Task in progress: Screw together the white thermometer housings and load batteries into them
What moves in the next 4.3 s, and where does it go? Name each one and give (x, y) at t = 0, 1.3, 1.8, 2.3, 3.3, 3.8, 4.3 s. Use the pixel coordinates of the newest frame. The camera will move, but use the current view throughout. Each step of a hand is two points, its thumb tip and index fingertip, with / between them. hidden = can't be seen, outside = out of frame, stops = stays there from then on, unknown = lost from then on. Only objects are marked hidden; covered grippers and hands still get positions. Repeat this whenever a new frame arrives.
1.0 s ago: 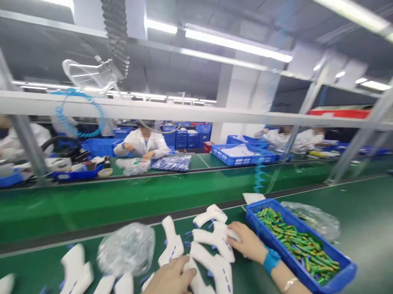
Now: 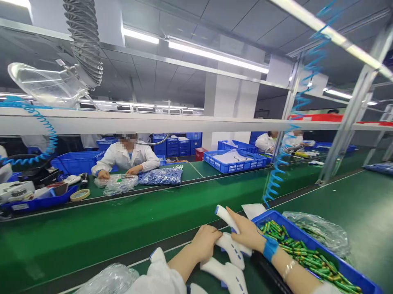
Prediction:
white thermometer housing: (158, 260) (158, 260) (164, 285) (163, 282) (164, 279) (165, 277) (159, 290)
left hand: (214, 244)/(222, 240) outside outside/(169, 288) outside/(170, 283) unknown
right hand: (232, 232)/(226, 210) (199, 200)/(207, 199) unknown

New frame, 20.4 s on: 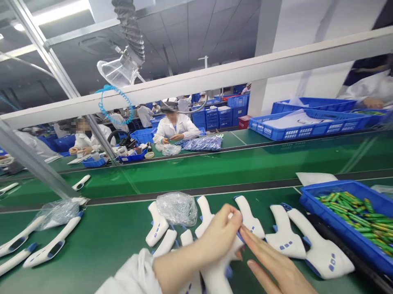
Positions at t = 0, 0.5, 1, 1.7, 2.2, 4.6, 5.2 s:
white thermometer housing: (221, 265) (227, 158) (248, 158) stops
white thermometer housing: (249, 219) (249, 219) (247, 204) (287, 252) (277, 254) (262, 178) (283, 152)
white thermometer housing: (284, 234) (284, 234) (284, 234) (284, 234) (284, 234) (284, 234) (282, 224)
green batteries: hidden hidden hidden (301, 236) (299, 247) hidden hidden
left hand: (238, 204)/(239, 212) (235, 184)/(243, 180) (247, 208)/(255, 202) (288, 209)/(291, 223) (270, 216)/(277, 219) (279, 193)/(274, 181) (285, 227)/(291, 211)
right hand: (258, 257)/(244, 227) (351, 196)/(354, 200) unknown

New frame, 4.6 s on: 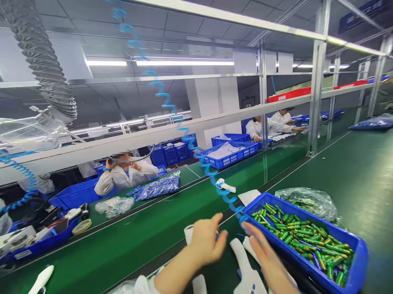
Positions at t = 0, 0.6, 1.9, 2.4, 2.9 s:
white thermometer housing: (195, 235) (201, 204) stops
white thermometer housing: (246, 271) (242, 262) hidden outside outside
green batteries: hidden hidden (236, 269) (231, 270) (246, 269)
left hand: (226, 233)/(222, 218) (244, 272)/(244, 245) unknown
right hand: (249, 240)/(243, 227) (262, 223)/(267, 225) (243, 253)/(243, 254) (236, 273)/(231, 266) (234, 263)/(248, 261)

